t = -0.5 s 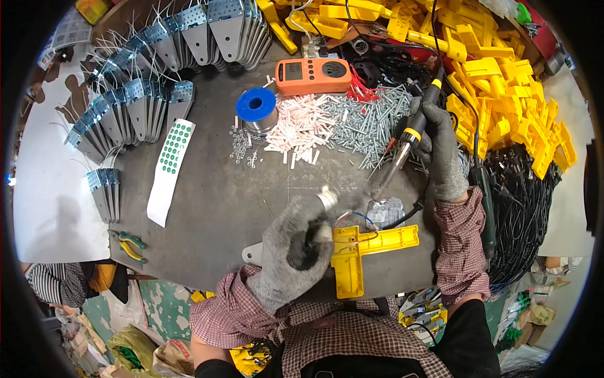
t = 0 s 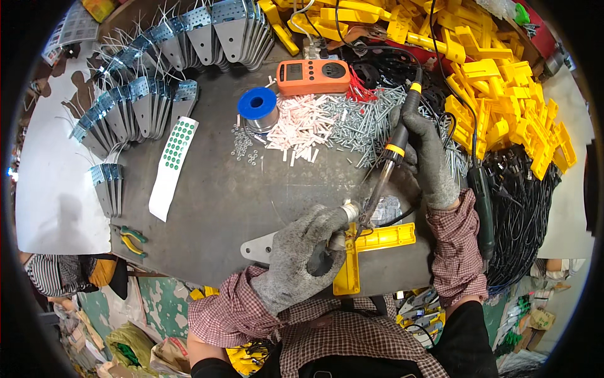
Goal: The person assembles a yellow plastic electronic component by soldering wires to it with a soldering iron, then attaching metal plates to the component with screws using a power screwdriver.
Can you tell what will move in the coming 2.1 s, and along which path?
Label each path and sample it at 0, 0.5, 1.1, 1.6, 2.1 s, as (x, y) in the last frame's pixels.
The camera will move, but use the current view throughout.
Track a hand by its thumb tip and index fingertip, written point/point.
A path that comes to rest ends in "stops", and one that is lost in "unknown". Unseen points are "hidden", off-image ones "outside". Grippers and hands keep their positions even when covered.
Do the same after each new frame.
black and yellow soldering iron: (395, 149) (395, 146) (373, 69) (367, 62) (367, 62)
thin solder wire strand: (287, 197) (285, 193) (197, 176) stops
small white wire sleeve: hidden hidden hidden (370, 226) (364, 211)
left hand: (340, 242)/(347, 209) (330, 241)/(343, 214) (382, 245)/(377, 221) (364, 237)/(367, 220) (334, 256)/(350, 236)
right hand: (407, 113)/(391, 121) (407, 111)/(391, 118) (377, 74)/(374, 55) (387, 230)/(379, 213) (375, 211)/(375, 216)

